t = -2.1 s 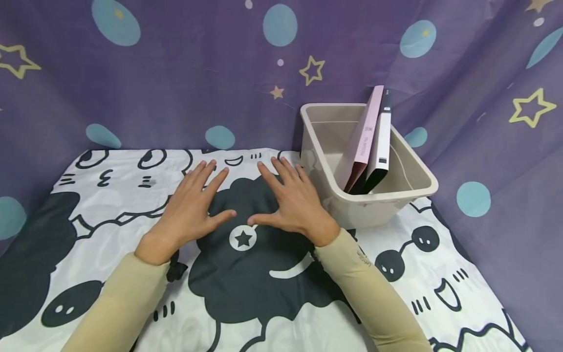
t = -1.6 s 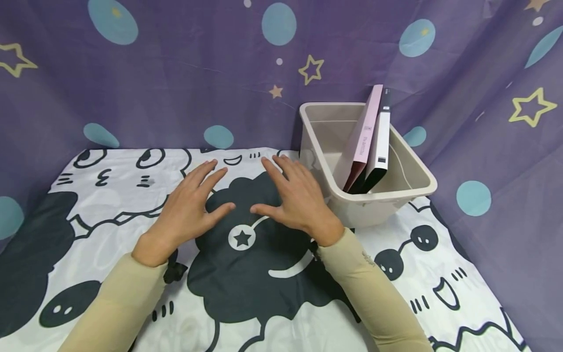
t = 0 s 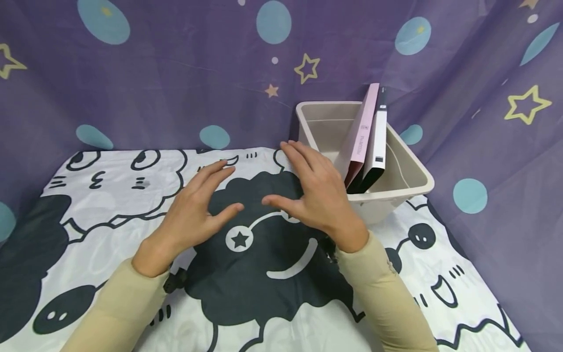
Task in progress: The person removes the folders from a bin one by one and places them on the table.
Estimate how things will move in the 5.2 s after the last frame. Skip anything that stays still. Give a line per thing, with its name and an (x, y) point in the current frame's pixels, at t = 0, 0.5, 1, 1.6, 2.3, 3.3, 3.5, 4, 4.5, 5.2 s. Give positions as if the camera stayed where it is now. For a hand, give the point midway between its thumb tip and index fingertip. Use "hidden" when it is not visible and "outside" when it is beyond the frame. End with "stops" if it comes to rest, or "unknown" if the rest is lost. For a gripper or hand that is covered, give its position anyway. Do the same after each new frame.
left hand: (231, 189) (249, 187) (265, 189) (281, 187) (296, 188) (316, 182) (318, 178) (327, 177) (331, 176) (336, 170)
right hand: (266, 174) (282, 174) (303, 171) (329, 167) (356, 168) (383, 170) (387, 169) (390, 167) (394, 166) (402, 166)

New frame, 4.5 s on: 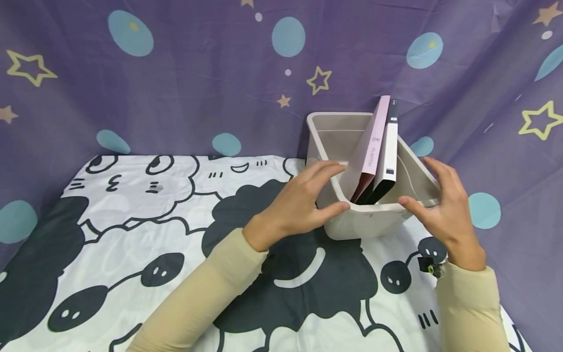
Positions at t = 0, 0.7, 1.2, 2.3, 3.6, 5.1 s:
left hand: (341, 186) (346, 181) (352, 179) (361, 168) (375, 159) (371, 157)

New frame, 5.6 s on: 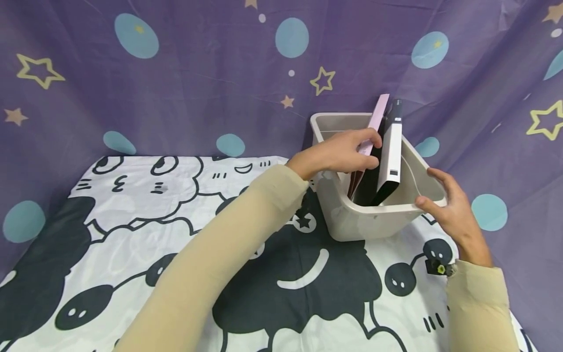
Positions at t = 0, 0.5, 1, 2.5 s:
left hand: (370, 155) (373, 152) (361, 150) (359, 146)

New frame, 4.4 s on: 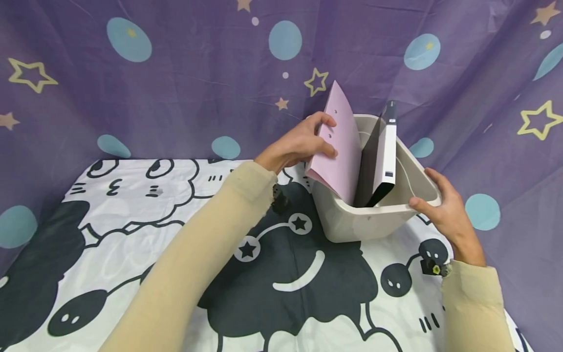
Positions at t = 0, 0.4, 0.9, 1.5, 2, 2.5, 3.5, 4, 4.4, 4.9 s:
pink folder: (340, 146) (339, 143) (336, 139) (331, 135) (324, 132) (315, 131) (301, 134) (298, 136) (291, 141) (283, 146)
left hand: (330, 142) (328, 138) (321, 132) (311, 127) (302, 122) (283, 121) (263, 132) (258, 136) (249, 141) (238, 145)

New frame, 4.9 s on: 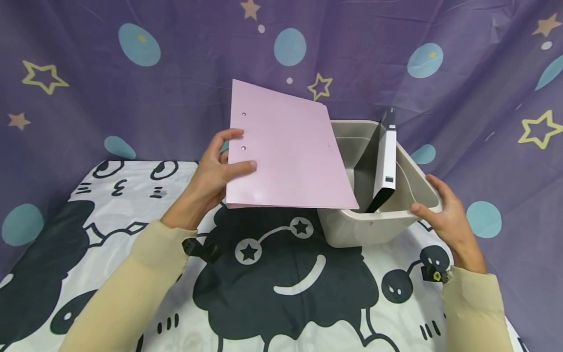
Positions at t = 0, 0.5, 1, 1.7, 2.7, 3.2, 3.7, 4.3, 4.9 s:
pink folder: (287, 151) (276, 155) (267, 159) (255, 165) (259, 180) (262, 186) (262, 190) (262, 194) (264, 199)
left hand: (243, 149) (229, 154) (219, 159) (210, 169) (213, 185) (218, 191) (218, 194) (219, 199) (224, 203)

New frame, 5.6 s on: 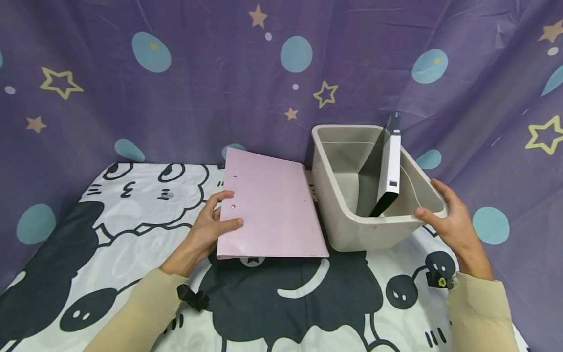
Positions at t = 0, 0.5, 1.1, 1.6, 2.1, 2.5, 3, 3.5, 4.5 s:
pink folder: (270, 205) (273, 208) (272, 210) (272, 212) (271, 213) stops
left hand: (232, 208) (235, 210) (237, 212) (237, 213) (236, 215) (236, 217) (234, 220) stops

